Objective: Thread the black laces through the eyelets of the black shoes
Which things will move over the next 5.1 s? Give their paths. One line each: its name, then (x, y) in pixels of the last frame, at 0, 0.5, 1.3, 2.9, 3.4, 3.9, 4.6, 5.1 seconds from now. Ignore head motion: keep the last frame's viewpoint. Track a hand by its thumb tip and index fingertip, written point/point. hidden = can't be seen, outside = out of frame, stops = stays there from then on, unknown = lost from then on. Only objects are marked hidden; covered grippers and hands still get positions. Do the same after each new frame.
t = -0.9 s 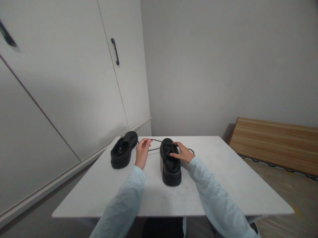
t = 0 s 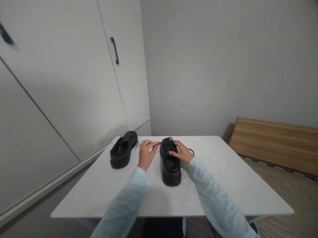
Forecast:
black shoelace: (160, 143) (169, 150) (180, 139) (164, 146) (161, 142) (158, 142) (157, 146) (153, 141)
left hand: (159, 145)/(160, 143) (167, 152)/(168, 150) (161, 147)/(163, 145) (162, 146)/(162, 146) (158, 143)/(158, 144) (157, 142)/(156, 143) (155, 147)/(157, 148) (146, 142)/(147, 142)
right hand: (169, 153)/(169, 141) (167, 153)/(164, 148) (188, 135)/(186, 135) unknown

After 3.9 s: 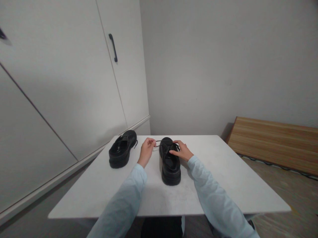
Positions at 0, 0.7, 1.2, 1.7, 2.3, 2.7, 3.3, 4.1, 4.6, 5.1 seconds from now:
black shoelace: (158, 141) (156, 145) (152, 140) (149, 138) (148, 143) (152, 144) (157, 147) (151, 140) (148, 138) (142, 139)
left hand: (156, 141)/(155, 142) (154, 147)/(156, 147) (145, 141)/(146, 142) (139, 138)/(139, 138) (133, 135)/(132, 137) unknown

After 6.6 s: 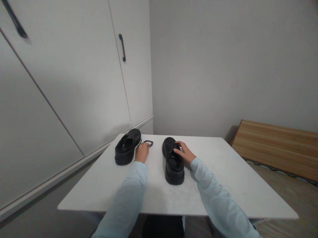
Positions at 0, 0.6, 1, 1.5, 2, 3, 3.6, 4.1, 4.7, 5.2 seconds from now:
left hand: (148, 147)/(150, 146) (161, 144)/(161, 139) (181, 158)/(182, 160) (176, 162)/(177, 160) (178, 159)/(177, 158) (176, 157)/(178, 157) (178, 157)/(179, 160) (178, 156)/(179, 155) (175, 152)/(176, 148) (179, 155)/(179, 156)
right hand: (174, 150)/(174, 144) (174, 149)/(175, 143) (177, 147)/(176, 143) stops

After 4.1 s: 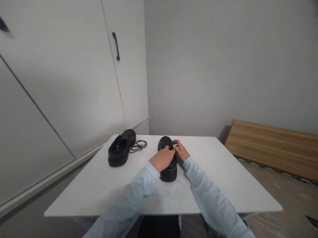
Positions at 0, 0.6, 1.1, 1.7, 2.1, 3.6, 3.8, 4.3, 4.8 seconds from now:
black leather shoe: (169, 165) (170, 163) (171, 164) (168, 155) (169, 156) (169, 157) (169, 155) (173, 161) (167, 160)
gray felt insole: hidden hidden hidden (168, 160) (164, 167) (159, 174) (159, 180) (153, 187) (147, 144)
left hand: (172, 156)/(173, 155) (169, 153)/(171, 149) (173, 156)/(173, 156) (167, 169)/(169, 169) (158, 176)/(163, 176) (160, 161)/(162, 155) (159, 163)/(161, 156) (156, 163)/(157, 155) (141, 143)/(146, 141)

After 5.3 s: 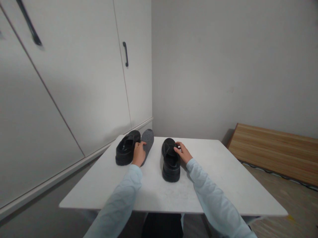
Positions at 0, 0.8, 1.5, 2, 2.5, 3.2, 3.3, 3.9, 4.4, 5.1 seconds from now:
black leather shoe: (171, 161) (171, 161) (173, 160) (172, 157) (172, 158) (166, 145) (162, 141) (145, 148) (145, 146) (147, 145)
left hand: (140, 151)/(146, 144) (149, 152)/(146, 149) (173, 156)/(173, 152) (178, 172)/(179, 163) (177, 172)/(180, 162) (162, 165)/(168, 152) (156, 163)/(163, 149) (144, 163)/(150, 150) (141, 161)/(148, 148) (158, 155)/(156, 148)
right hand: (174, 148)/(174, 144) (175, 148)/(174, 144) (177, 147)/(175, 143) (181, 150)/(177, 147) (182, 152)/(178, 148) (184, 152)/(179, 148) (184, 152)/(179, 148) (184, 152)/(179, 149) (183, 152)/(179, 150) (182, 153)/(178, 152)

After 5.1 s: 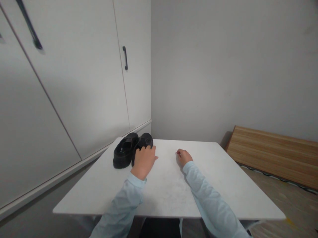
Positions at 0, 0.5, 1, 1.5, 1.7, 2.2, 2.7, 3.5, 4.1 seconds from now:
black leather shoe: (144, 147) (144, 147) (144, 147) (144, 147) (145, 147) (145, 148) (151, 146) (172, 154) (174, 159)
left hand: (156, 157)/(154, 150) (173, 162)/(175, 161) (169, 164)/(171, 165) (149, 150)/(150, 146) (148, 152)/(147, 147) (147, 153)/(147, 151) (155, 150)/(155, 148) (175, 162)/(175, 160) (178, 163)/(179, 160)
right hand: (180, 155)/(177, 154) (179, 155)/(176, 154) (177, 156)/(174, 155) (176, 156)/(174, 155) (176, 156)/(174, 155) (176, 156)/(174, 156) (177, 155)/(174, 154) (179, 146)/(177, 145) (178, 149)/(177, 145)

